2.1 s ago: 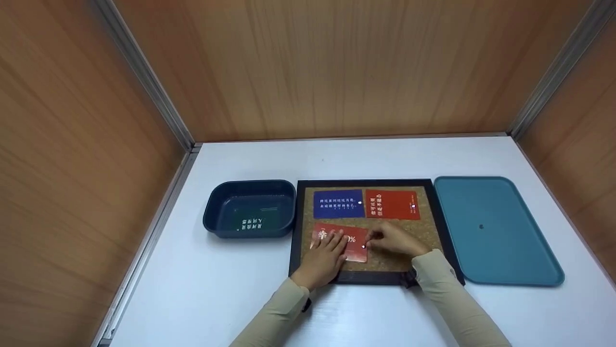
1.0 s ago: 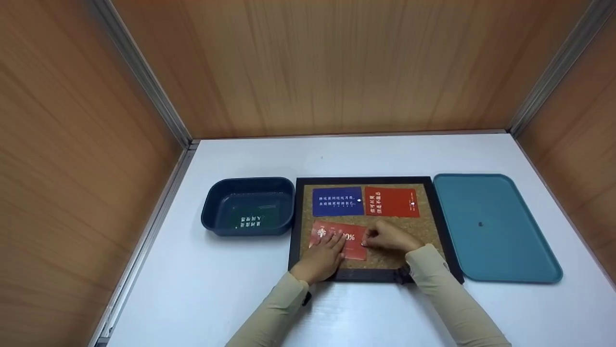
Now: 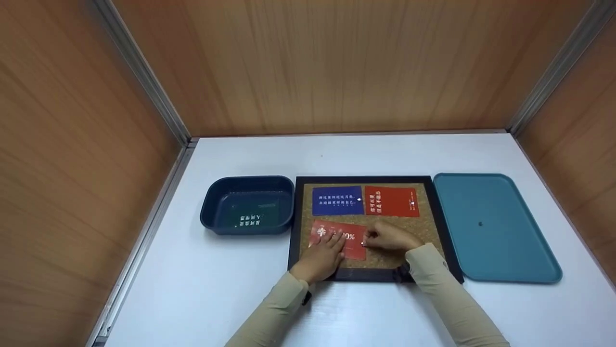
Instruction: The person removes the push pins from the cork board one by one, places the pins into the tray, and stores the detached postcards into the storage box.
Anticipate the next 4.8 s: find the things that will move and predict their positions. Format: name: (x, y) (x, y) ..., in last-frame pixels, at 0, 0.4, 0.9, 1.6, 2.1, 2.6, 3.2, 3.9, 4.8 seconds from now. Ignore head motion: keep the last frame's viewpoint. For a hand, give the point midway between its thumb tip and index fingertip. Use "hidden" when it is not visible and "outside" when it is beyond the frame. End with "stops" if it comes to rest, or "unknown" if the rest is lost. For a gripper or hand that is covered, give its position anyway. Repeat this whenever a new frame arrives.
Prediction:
small metal push pin: (363, 243) (364, 243) (364, 243) (365, 243) (365, 243) (366, 243) (369, 239) (386, 231) (412, 222)
right hand: (360, 245) (360, 245) (361, 246) (361, 245) (360, 245) (361, 244) (365, 239) (382, 231) (409, 223)

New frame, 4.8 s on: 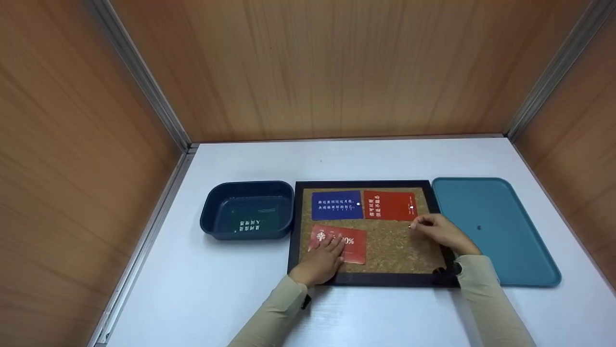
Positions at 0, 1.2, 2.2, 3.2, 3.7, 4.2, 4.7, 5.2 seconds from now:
small metal push pin: (411, 227) (455, 218) (481, 222) (488, 228) stops
right hand: (408, 228) (452, 218) (480, 225) (486, 231) stops

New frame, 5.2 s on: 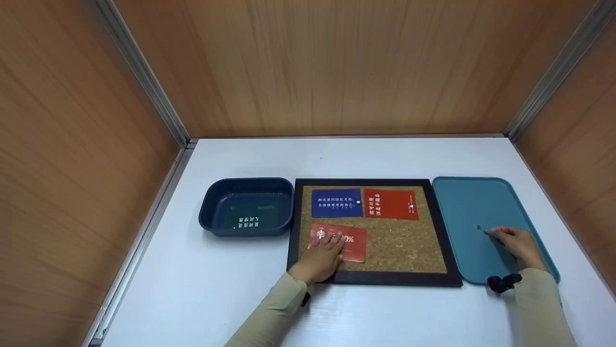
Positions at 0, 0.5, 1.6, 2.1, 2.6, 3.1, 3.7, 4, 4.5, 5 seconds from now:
right hand: (486, 231) (490, 229) (451, 205) (434, 205) (413, 210) (397, 212) (373, 220) (370, 222) stops

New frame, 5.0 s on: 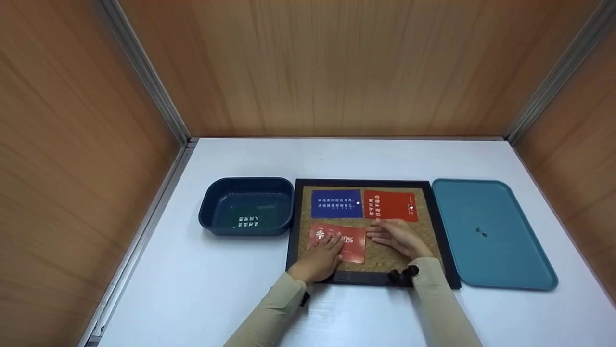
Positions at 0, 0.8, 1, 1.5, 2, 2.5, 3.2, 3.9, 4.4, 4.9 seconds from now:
left hand: (340, 248) (339, 248) (340, 248) (340, 248) (340, 247) (340, 249) (341, 250) (326, 237) (288, 210) (244, 196)
right hand: (368, 224) (366, 221) (364, 221) (360, 227) (358, 232) (357, 238) stops

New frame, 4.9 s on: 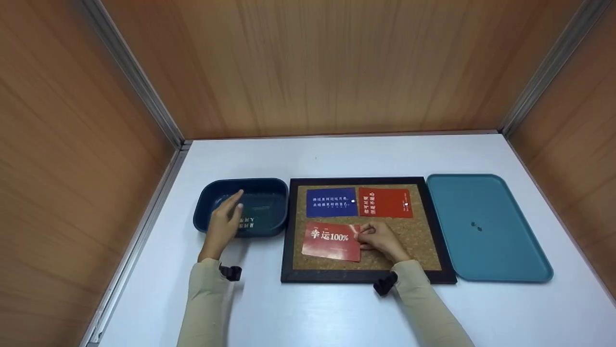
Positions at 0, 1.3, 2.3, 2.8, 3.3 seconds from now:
red postcard printed with 100%: (332, 241) (332, 240) (332, 239) (326, 232) (315, 219)
left hand: (238, 197) (192, 207) stops
right hand: (354, 236) (354, 236) (353, 234) (348, 226) (336, 212)

